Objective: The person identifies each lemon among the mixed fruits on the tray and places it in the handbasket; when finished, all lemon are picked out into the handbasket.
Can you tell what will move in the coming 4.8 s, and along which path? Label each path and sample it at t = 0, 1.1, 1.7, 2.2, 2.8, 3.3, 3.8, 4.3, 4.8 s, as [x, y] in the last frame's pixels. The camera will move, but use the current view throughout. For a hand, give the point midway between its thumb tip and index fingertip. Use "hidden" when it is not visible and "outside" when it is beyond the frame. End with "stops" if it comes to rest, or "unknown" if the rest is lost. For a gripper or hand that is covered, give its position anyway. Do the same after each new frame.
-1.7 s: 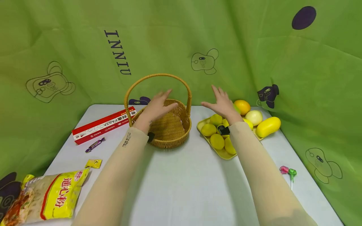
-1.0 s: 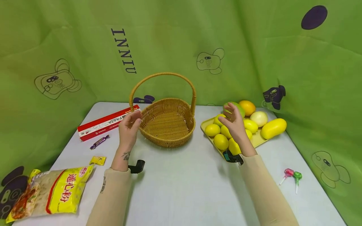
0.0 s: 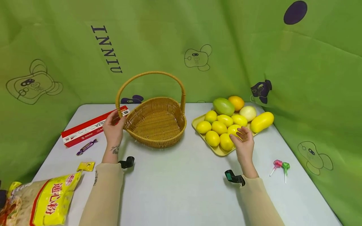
yellow lemon: [227, 142] [226, 140] [225, 140] [222, 135] [159, 129] [142, 124] stops
right hand: [236, 131] [226, 137] [223, 138] [220, 131] [155, 127] [139, 128] [183, 121] [216, 129] [212, 135]

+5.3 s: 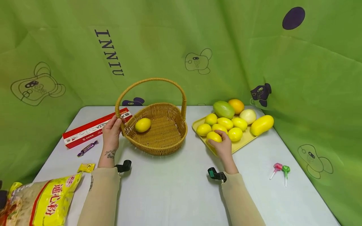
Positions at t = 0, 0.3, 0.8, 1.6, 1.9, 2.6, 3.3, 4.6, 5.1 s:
yellow lemon: [214, 138] [204, 132] [161, 132] [156, 145] stops
yellow lemon: [235, 134] [235, 134] [235, 134] [235, 134] [235, 134] [235, 134] [237, 133] [190, 132] [174, 137]
right hand: [211, 136] [201, 131] [157, 129] [146, 126] [169, 121] [238, 124] [237, 129] [185, 126] [173, 126]

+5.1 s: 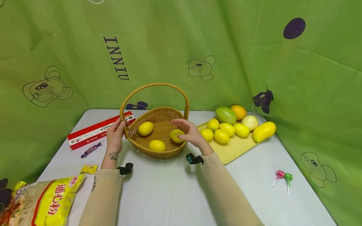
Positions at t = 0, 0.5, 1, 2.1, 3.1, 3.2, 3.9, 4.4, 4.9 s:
yellow lemon: [222, 136] [222, 136] [222, 136] [222, 135] [171, 137] [169, 146] stops
right hand: [174, 129] [201, 123] [223, 127] [220, 132] [167, 132] [167, 132] [190, 125] [209, 129] [207, 136]

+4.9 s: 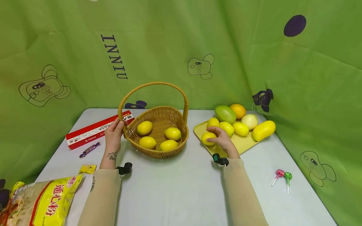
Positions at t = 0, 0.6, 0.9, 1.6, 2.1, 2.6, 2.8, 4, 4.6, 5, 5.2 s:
yellow lemon: [209, 138] [211, 136] [195, 133] [155, 139] [162, 129] stops
yellow lemon: [226, 129] [226, 129] [226, 129] [226, 129] [226, 129] [226, 129] [226, 129] [224, 131] [215, 127] [178, 132] [162, 135]
right hand: [207, 135] [207, 135] [190, 132] [159, 129] [177, 124] [218, 117] [227, 119] [224, 130] [211, 125] [174, 130] [158, 134]

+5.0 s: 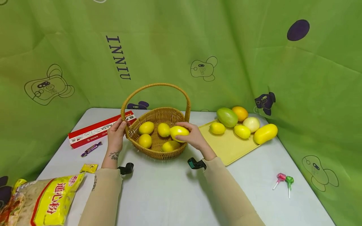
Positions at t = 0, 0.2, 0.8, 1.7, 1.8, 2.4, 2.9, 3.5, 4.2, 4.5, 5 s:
yellow lemon: [179, 133] [164, 136] [158, 144] stops
yellow lemon: [217, 128] [217, 128] [217, 128] [217, 128] [217, 128] [217, 127] [216, 121] [185, 125] [171, 129] stops
right hand: [175, 131] [160, 134] [169, 128] [220, 119] [220, 120] [216, 126] [214, 120] [183, 124] [177, 124] [200, 122] [241, 121]

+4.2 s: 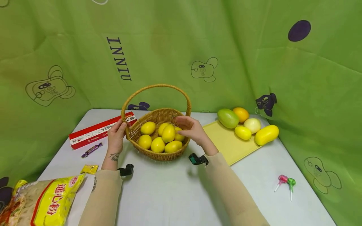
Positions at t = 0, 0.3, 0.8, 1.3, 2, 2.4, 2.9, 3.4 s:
yellow lemon: [243, 132] [243, 132] [243, 132] [243, 132] [239, 134] [216, 131] [174, 135] [166, 133]
right hand: [177, 125] [201, 123] [241, 122] [245, 127] [237, 131] [213, 129] [169, 133] [162, 131]

